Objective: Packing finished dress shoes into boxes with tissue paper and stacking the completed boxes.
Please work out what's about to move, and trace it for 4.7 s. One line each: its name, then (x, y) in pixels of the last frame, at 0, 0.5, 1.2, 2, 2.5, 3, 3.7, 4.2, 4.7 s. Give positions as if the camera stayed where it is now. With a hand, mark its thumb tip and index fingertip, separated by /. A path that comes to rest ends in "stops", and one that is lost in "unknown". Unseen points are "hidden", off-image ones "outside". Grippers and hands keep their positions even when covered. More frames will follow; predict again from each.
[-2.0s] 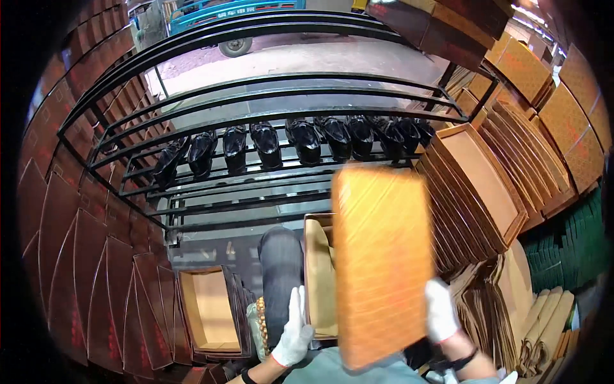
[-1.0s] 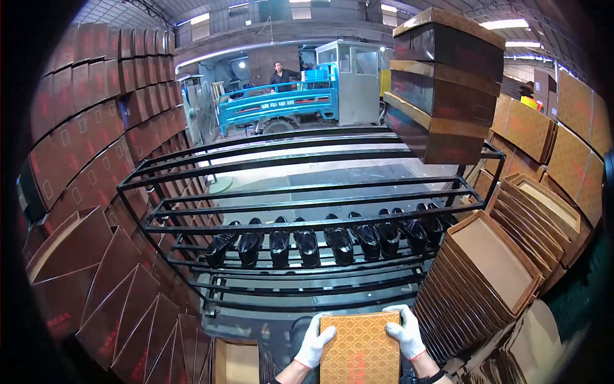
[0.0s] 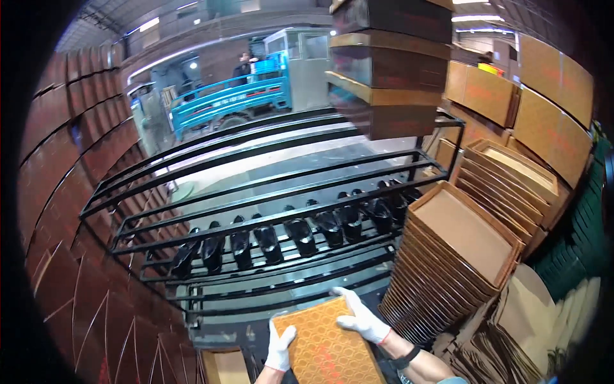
orange patterned box lid: (331, 350) (315, 338) (307, 121) (307, 107) stops
brown shoe box: (226, 368) (226, 368) (226, 368) (296, 333) (343, 345) (344, 350) hidden hidden hidden
tan tissue paper sheet: (528, 312) (528, 312) (527, 308) (526, 303) (506, 325) (513, 321) (323, 341) (322, 331) (332, 340)
black dress shoe: (395, 202) (395, 202) (395, 202) (395, 202) (395, 202) (395, 202) (395, 202) (395, 207) (396, 215)
left hand: (295, 329)/(287, 314) (276, 315)/(268, 304) (257, 122)/(245, 99) (287, 367)/(287, 361) (329, 375)/(346, 366) outside/(457, 342) (296, 367)/(284, 358) (296, 365)/(287, 355) (303, 364)/(297, 354)
right hand: (338, 321)/(338, 289) (353, 370)/(349, 336) (410, 176)/(396, 158) (527, 321)/(526, 326) (512, 304)/(507, 307) (521, 302)/(514, 297) (386, 200)/(403, 196) (399, 200)/(409, 202) (402, 215)/(405, 218)

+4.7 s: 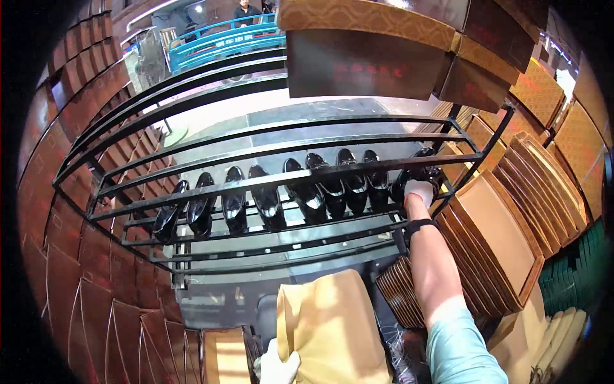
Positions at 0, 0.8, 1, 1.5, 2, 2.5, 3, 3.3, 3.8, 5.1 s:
brown shoe box: hidden hidden hidden (331, 340) (335, 355) (338, 344) (348, 354) (353, 356) (353, 343) (379, 11)
orange patterned box lid: (501, 233) (501, 233) (501, 233) (501, 233) (501, 233) (512, 220) (352, 351) (358, 351) (363, 340) outside
tan tissue paper sheet: (331, 328) (313, 332) (320, 344) (331, 334) (321, 335) (323, 344) hidden hidden hidden hidden
black dress shoe: (430, 173) (401, 291) (390, 317) (387, 303) (350, 338) (353, 333) hidden hidden hidden hidden
black dress shoe: (407, 182) (386, 297) (323, 335) hidden hidden hidden hidden hidden hidden hidden
left hand: (297, 351)/(290, 339) (257, 339)/(265, 330) (299, 357)/(300, 345) outside/(369, 360) (338, 354)/(340, 336) (313, 361)/(295, 333) (300, 310)/(305, 283) (305, 329)/(313, 284) (330, 383)/(323, 344) unknown
right hand: (415, 184)/(417, 188) (408, 329)/(403, 325) (394, 345)/(397, 319) (424, 323)/(407, 307) (424, 276)/(428, 251) (554, 276)/(563, 256) (378, 320)/(384, 272) (387, 327)/(397, 275) (389, 353)/(406, 311) unknown

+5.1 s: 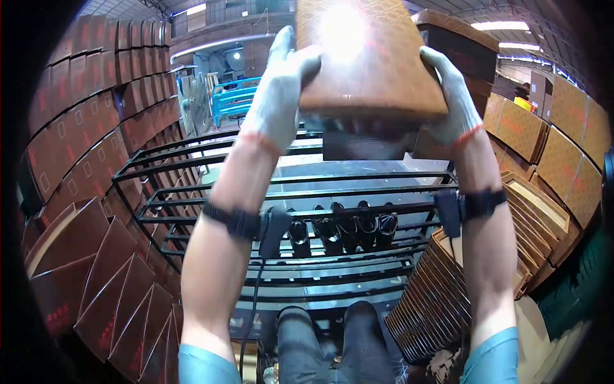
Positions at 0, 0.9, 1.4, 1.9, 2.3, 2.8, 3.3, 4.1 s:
brown shoe box: (245, 360) (231, 366) (339, 340) (339, 359) (340, 374) (340, 374) (347, 343) (340, 340)
orange patterned box lid: (474, 260) (474, 260) (474, 260) (474, 260) (474, 260) (474, 260) (474, 260) (410, 318)
tan tissue paper sheet: hidden (499, 350) (444, 346) (354, 341) (322, 342) (305, 345) (341, 347) (338, 348)
black dress shoe: (386, 227) (386, 227) (386, 227) (386, 227) (388, 232) (397, 304) (370, 338) (355, 324)
black dress shoe: (366, 227) (366, 227) (366, 227) (366, 227) (370, 233) (364, 315) hidden hidden
left hand: (319, 50)/(301, 34) (250, 377)/(247, 382) (295, 350)/(304, 344) (307, 335)/(311, 333) (289, 346)/(290, 345) (275, 345)/(277, 342) outside/(393, 372) (326, 383)/(306, 355)
right hand: (425, 54)/(401, 59) (502, 346)/(519, 335) (428, 307)/(429, 310) (365, 236)/(375, 230) (385, 233)/(390, 229) (398, 338)/(396, 324) (365, 332)/(364, 323) (453, 352)/(457, 335)

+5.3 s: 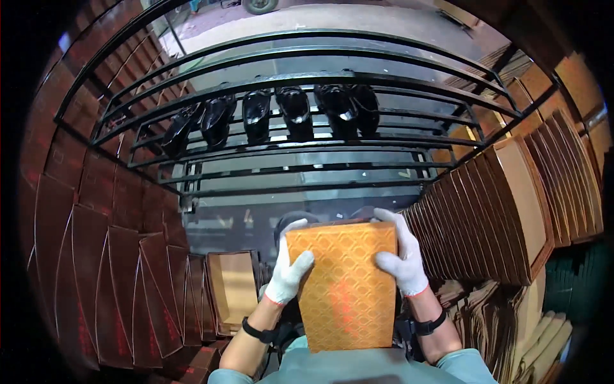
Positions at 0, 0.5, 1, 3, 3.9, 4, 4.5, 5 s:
orange patterned box lid: (345, 286) (354, 275) (354, 275) hidden hidden hidden hidden hidden
brown shoe box: (234, 290) (211, 282) (318, 244) (334, 276) (347, 271) (344, 271) (378, 292) (399, 277)
orange patterned box lid: (525, 202) (525, 202) (525, 202) (525, 202) (585, 163) (561, 181) (376, 294) (396, 273)
tan tissue paper sheet: (528, 317) (528, 317) (537, 305) (327, 276) (330, 295) (327, 298) hidden hidden
black dress shoe: (365, 109) (365, 109) (365, 109) (455, 214) (367, 270) (364, 271) hidden hidden
left hand: (311, 253)/(303, 222) (245, 286)/(236, 287) (301, 297)/(305, 286) (396, 312)/(367, 271) (309, 321)/(274, 270) (300, 328)/(276, 275) (322, 231)/(309, 189) (357, 223)/(342, 179)
right hand: (377, 256)/(381, 209) (451, 277)/(455, 263) (521, 325)/(519, 327) (477, 264)/(465, 242) (564, 242)/(575, 229) (560, 257)/(577, 241) (421, 241)/(422, 179) (445, 225)/(444, 186)

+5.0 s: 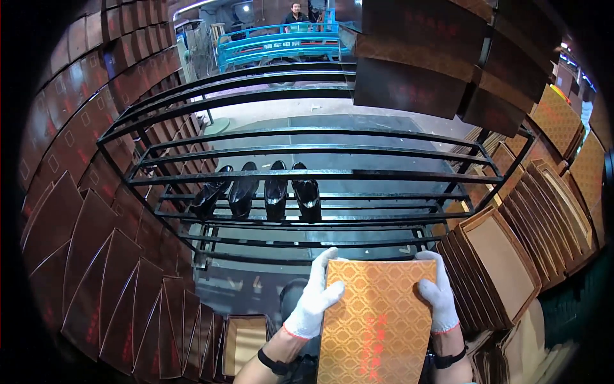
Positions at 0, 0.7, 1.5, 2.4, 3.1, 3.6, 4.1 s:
brown shoe box: (376, 322) (387, 326) outside hidden hidden hidden hidden
orange patterned box lid: (376, 322) (391, 328) hidden hidden hidden hidden hidden
brown shoe box: (246, 344) (246, 344) (246, 344) (246, 344) (238, 339) (295, 298) (334, 335)
tan tissue paper sheet: (530, 346) (530, 346) (530, 346) (530, 346) (527, 344) (507, 349) (398, 315)
left hand: (347, 286)/(338, 254) (347, 375)/(331, 332) outside (266, 218)/(250, 181) (258, 333)/(255, 330) (279, 345)/(279, 336) (354, 331)/(353, 315)
right hand: (416, 285)/(418, 255) (418, 357)/(424, 310) unknown

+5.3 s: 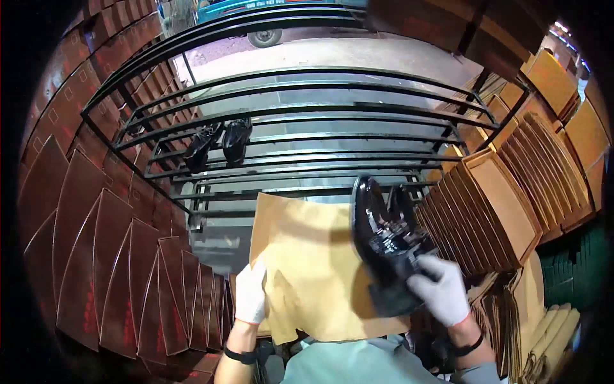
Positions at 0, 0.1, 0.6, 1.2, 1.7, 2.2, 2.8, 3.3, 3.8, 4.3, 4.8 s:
brown shoe box: hidden hidden (361, 269) (363, 268) (365, 272) (375, 279) (368, 253) hidden hidden hidden hidden
orange patterned box lid: (501, 204) (501, 204) (501, 204) (501, 204) (514, 180) (376, 274) (369, 248) hidden hidden hidden hidden
tan tissue paper sheet: (321, 269) (313, 271) (353, 267) (344, 258) (347, 279) hidden hidden hidden hidden hidden hidden
black dress shoe: (411, 235) (401, 258) (426, 238) (382, 264) (382, 268) hidden hidden hidden hidden hidden hidden
black dress shoe: (379, 245) (356, 268) hidden hidden hidden hidden hidden hidden hidden hidden hidden
left hand: (262, 263)/(270, 255) (267, 266)/(277, 257) (392, 316)/(382, 282) (363, 289)/(370, 269) (336, 303)/(316, 272) (349, 281)/(329, 249) (339, 232)/(341, 224) unknown
right hand: (412, 280)/(406, 262) (398, 298)/(398, 275) (453, 264)/(432, 240) (472, 238)/(483, 202) (543, 236)/(544, 217) (399, 281)/(408, 241) (398, 244)/(402, 215) unknown

